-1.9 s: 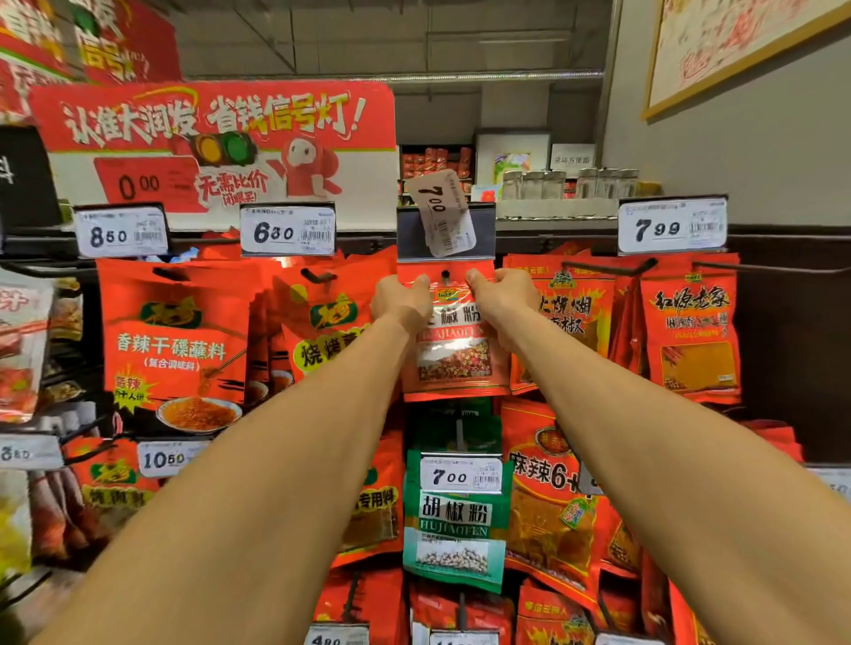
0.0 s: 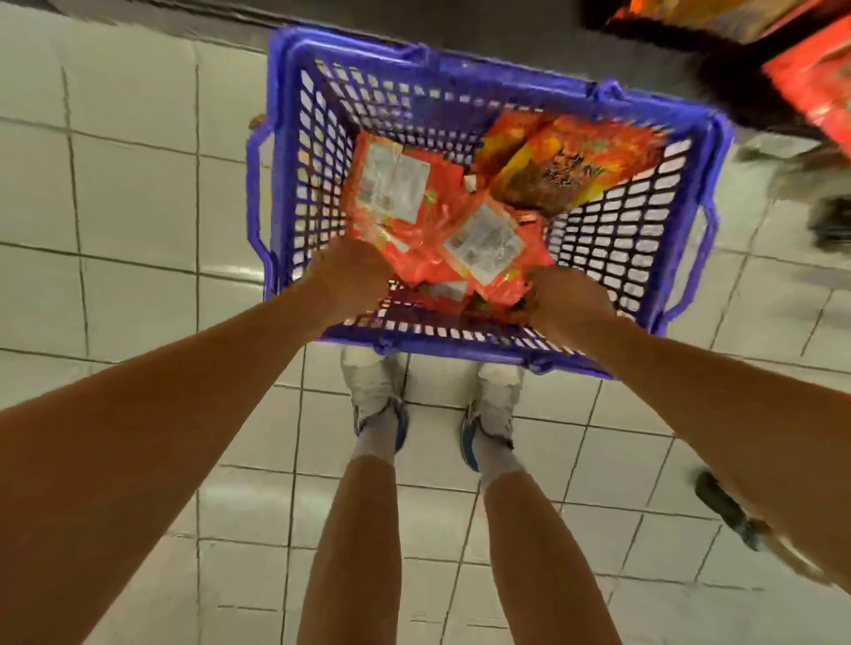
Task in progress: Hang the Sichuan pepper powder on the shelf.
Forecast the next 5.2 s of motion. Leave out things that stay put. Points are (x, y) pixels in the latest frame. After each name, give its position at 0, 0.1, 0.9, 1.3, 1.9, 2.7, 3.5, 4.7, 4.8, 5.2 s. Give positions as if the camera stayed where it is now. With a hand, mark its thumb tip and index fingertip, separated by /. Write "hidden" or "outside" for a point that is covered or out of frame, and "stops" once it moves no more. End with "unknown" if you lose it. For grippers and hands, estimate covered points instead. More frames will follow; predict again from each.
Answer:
red Sichuan pepper powder packet: (399, 186) (399, 186) (399, 186) (399, 186) (423, 211) hidden hidden hidden hidden hidden
red Sichuan pepper powder packet: (488, 245) (488, 245) (483, 251) (426, 273) (360, 221) hidden hidden hidden hidden hidden
right hand: (513, 309)/(523, 285) (511, 303)/(507, 249) (510, 296)/(490, 258) (444, 254)/(442, 255) (455, 254)/(451, 238) unknown

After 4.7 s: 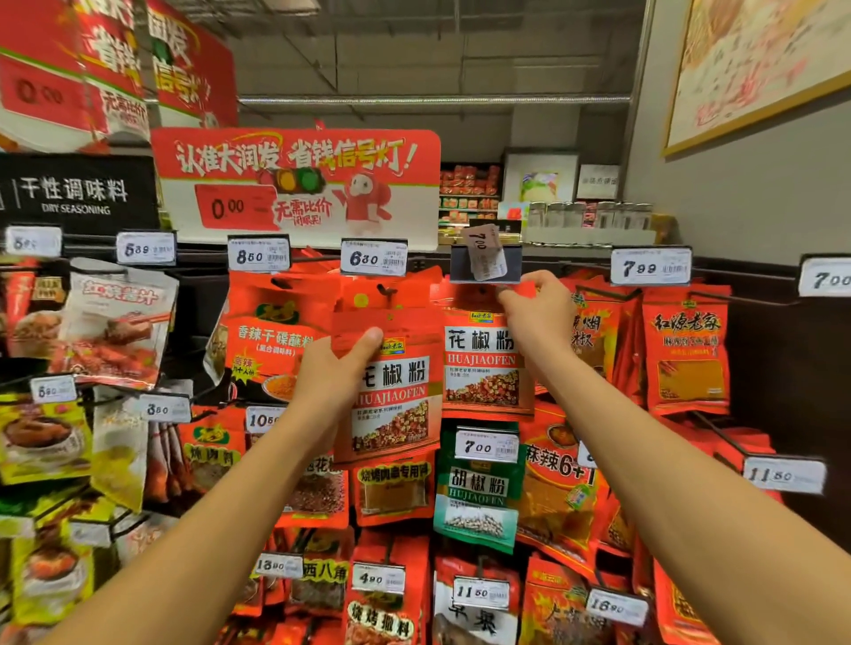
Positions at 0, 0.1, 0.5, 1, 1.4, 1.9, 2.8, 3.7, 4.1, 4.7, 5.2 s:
red Sichuan pepper powder packet: (483, 352) (481, 352) (479, 347) (480, 300) hidden hidden hidden hidden hidden hidden hidden
red Sichuan pepper powder packet: (390, 386) (396, 388) (406, 397) (464, 385) (482, 353) (483, 347) (487, 338) stops
left hand: (376, 326)/(381, 343) (382, 331)/(388, 348) (393, 341)/(399, 353) (452, 329)/(448, 329) (465, 290)/(464, 299) (469, 290)/(456, 299) (440, 329)/(442, 336) outside outside outside outside
right hand: (498, 287)/(510, 285) (492, 287)/(505, 288) (488, 282)/(501, 301) (516, 290)/(513, 293) (504, 285)/(504, 314) (506, 291)/(508, 317) (546, 347)/(536, 357) outside outside outside outside

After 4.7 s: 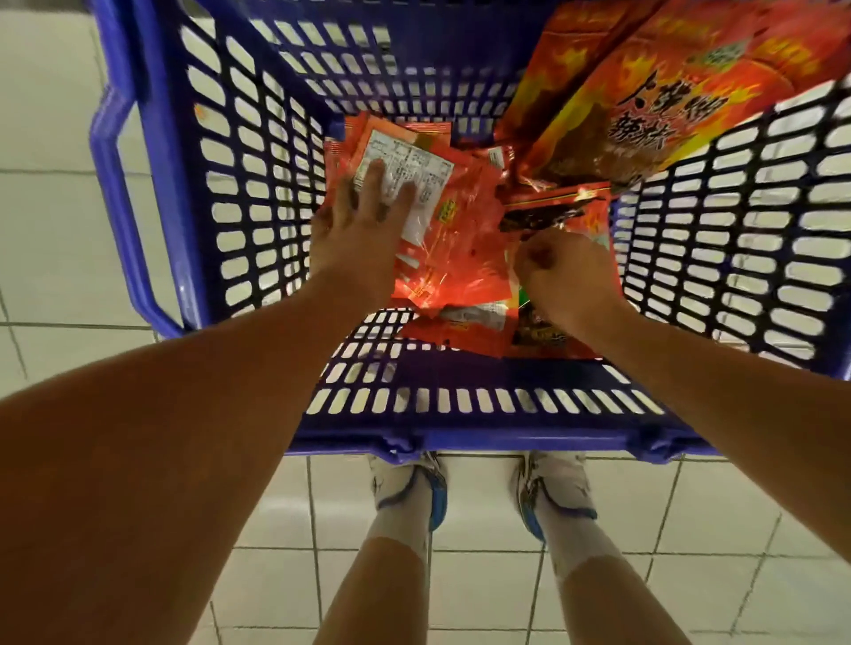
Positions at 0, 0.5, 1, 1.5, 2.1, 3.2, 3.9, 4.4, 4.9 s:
red Sichuan pepper powder packet: hidden (479, 209) (719, 194) hidden hidden hidden hidden hidden hidden
red Sichuan pepper powder packet: (412, 193) (406, 163) hidden hidden hidden hidden hidden hidden hidden
left hand: (401, 272)/(405, 179) (392, 211)/(409, 194) unknown
right hand: (524, 253)/(517, 261) (505, 203)/(513, 158) outside unknown

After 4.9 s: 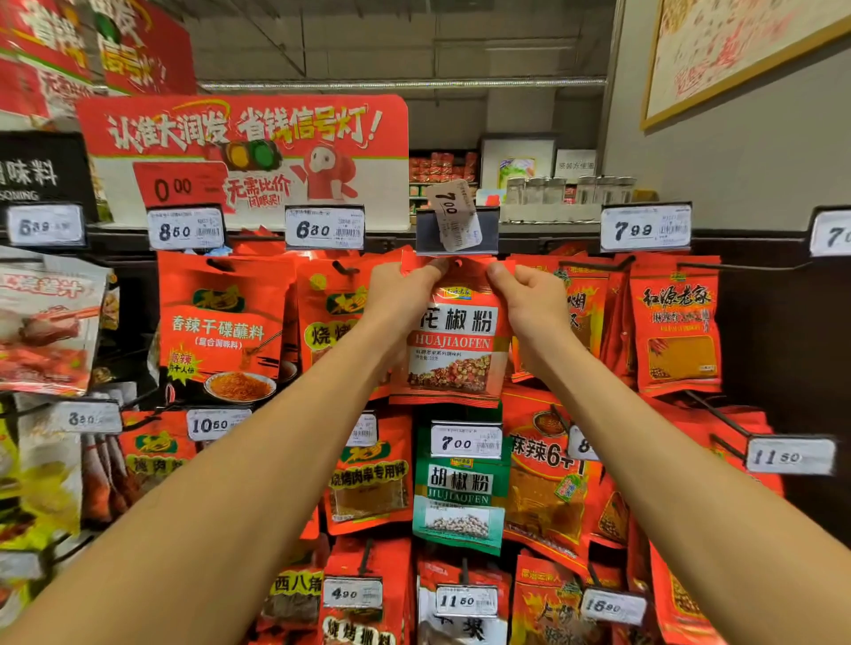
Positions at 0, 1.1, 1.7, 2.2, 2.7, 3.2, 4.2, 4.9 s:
left hand: (445, 263)/(441, 272) (433, 313)/(418, 308) (360, 519)/(375, 529) outside outside outside outside outside
right hand: (487, 265)/(479, 287) (493, 301)/(500, 328) (523, 543)/(521, 559) outside outside outside outside outside

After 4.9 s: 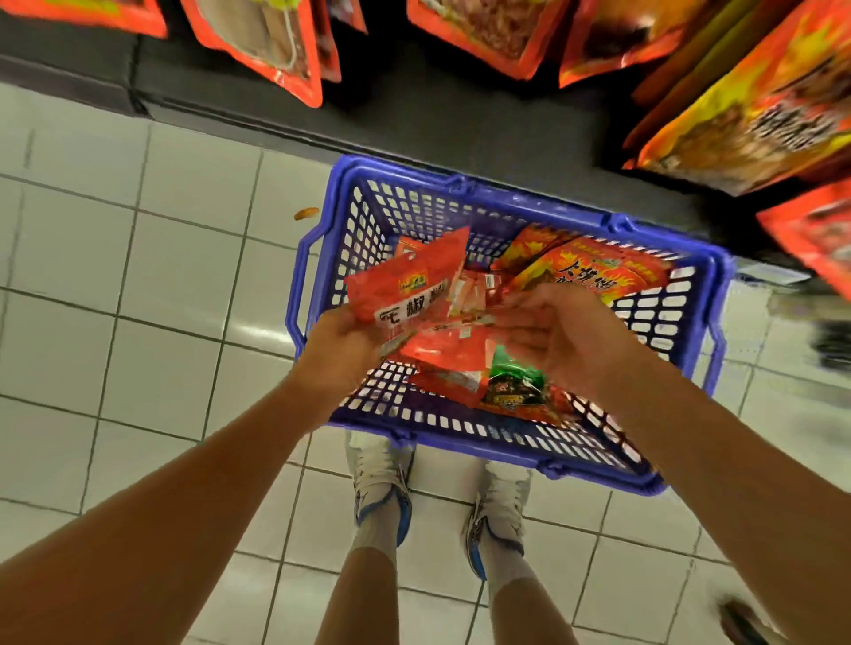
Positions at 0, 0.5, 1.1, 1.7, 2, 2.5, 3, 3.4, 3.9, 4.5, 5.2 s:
red Sichuan pepper powder packet: (459, 319) (741, 175) hidden hidden hidden hidden hidden hidden hidden hidden hidden
left hand: (394, 329)/(411, 312) (603, 106)/(605, 110) unknown
right hand: (519, 302)/(500, 304) outside unknown

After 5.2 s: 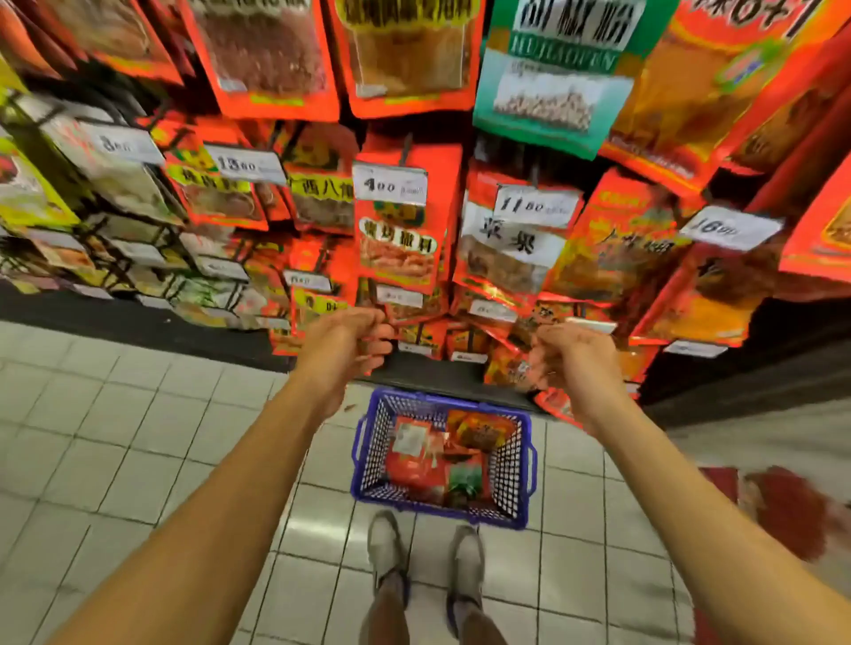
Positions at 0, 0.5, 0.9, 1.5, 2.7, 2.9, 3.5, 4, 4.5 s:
red Sichuan pepper powder packet: hidden hidden hidden (413, 436) (427, 437) (425, 412) (492, 246) outside outside
red Sichuan pepper powder packet: (410, 443) (410, 443) (410, 443) (409, 453) (394, 426) (388, 402) (365, 219) outside outside
left hand: (373, 318)/(385, 319) (378, 456)/(392, 462) unknown
right hand: (540, 335)/(534, 348) (467, 477)/(466, 478) (427, 476)/(430, 465) (427, 457)/(422, 457) (439, 431)/(440, 421) (434, 399)/(441, 397) (542, 125)/(541, 159) unknown

